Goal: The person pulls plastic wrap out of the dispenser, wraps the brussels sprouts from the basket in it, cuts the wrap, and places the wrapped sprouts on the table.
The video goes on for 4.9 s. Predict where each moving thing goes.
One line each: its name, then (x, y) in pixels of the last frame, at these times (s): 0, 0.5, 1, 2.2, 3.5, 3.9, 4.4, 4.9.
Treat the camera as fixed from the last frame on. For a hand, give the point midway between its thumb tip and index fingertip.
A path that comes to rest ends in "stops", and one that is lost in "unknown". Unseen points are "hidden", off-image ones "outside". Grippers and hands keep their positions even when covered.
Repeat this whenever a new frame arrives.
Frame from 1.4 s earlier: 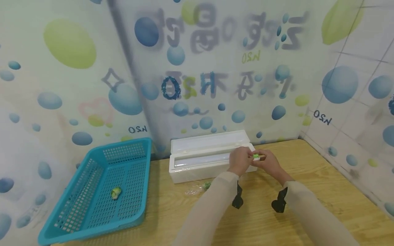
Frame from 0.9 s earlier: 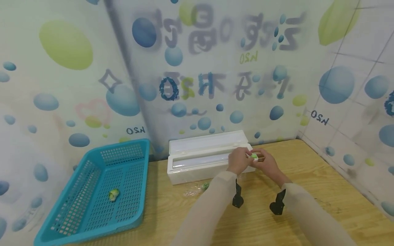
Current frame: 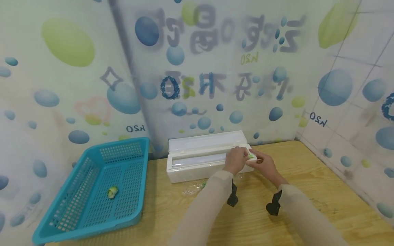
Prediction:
clear plastic wrap sheet: (195, 188) (195, 188) (195, 188) (195, 188) (195, 188) (195, 188) (215, 178) (215, 179)
left hand: (245, 157) (241, 157) (233, 159) (207, 163) (165, 169) (173, 168) (180, 170) (184, 185)
right hand: (245, 156) (245, 156) (246, 156) (246, 156) (246, 156) (246, 156) (242, 162) (241, 168)

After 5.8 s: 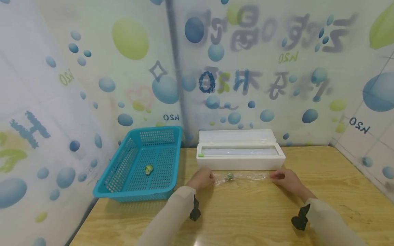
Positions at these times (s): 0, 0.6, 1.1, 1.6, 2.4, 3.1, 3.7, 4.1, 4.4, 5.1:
brussels sprout: (230, 177) (230, 177) (230, 177) (230, 177) (230, 174) (235, 189) stops
clear plastic wrap sheet: (241, 177) (243, 176) (244, 177) (246, 176) (244, 184) (240, 211) (239, 216) (235, 211) (228, 206) (239, 213)
left hand: (208, 182) (210, 178) (221, 178) (218, 177) (223, 175) (231, 187) (232, 191) stops
right hand: (269, 179) (270, 178) (262, 176) (278, 176) (230, 175) (236, 191) (240, 205) (233, 197) (230, 200) (235, 204)

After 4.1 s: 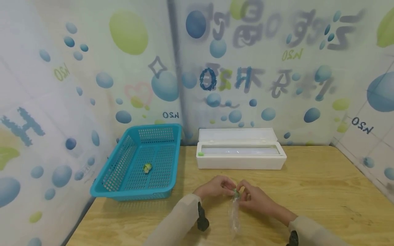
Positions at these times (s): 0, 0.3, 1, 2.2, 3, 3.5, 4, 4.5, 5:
clear plastic wrap sheet: (235, 213) (229, 207) (240, 214) (241, 182) (242, 183) (242, 185) (240, 184) stops
right hand: (234, 197) (230, 200) (236, 205) (235, 189) (233, 189) (233, 192) (232, 188) (232, 190) (233, 195)

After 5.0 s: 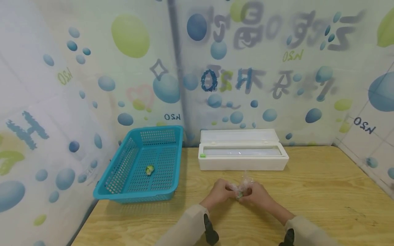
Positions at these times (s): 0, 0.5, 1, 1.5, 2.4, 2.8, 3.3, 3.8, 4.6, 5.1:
clear plastic wrap sheet: (241, 187) (240, 188) (235, 186) (236, 187) (237, 189) (237, 190) (239, 193) stops

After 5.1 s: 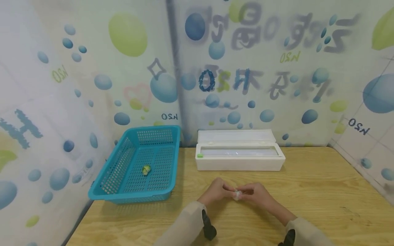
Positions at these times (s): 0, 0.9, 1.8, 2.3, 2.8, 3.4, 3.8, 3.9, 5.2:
brussels sprout: (237, 195) (238, 194) (239, 196) (240, 197) (240, 197) (243, 195) (260, 189) (264, 188) (304, 190)
clear plastic wrap sheet: (237, 195) (238, 194) (239, 196) (240, 197) (240, 197) (243, 195) (260, 189) (264, 188) (304, 190)
left hand: (233, 194) (235, 194) (234, 196) (235, 197) (235, 197) (237, 195) (254, 190) (257, 189) (295, 194)
right hand: (234, 193) (235, 191) (236, 193) (238, 196) (238, 195) (240, 193) (258, 188) (261, 187) (301, 187)

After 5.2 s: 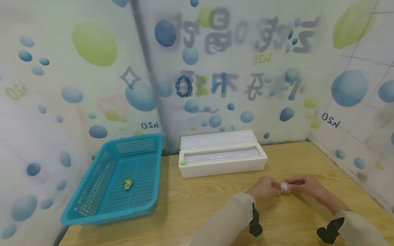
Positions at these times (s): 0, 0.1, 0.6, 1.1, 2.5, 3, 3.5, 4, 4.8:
left hand: (278, 192) (279, 194) (280, 195) (264, 186) (186, 158) (188, 160) (189, 160) (189, 159) (185, 153)
right hand: (283, 184) (284, 185) (285, 186) (287, 180) (251, 152) (252, 153) (252, 153) (253, 152) (254, 150)

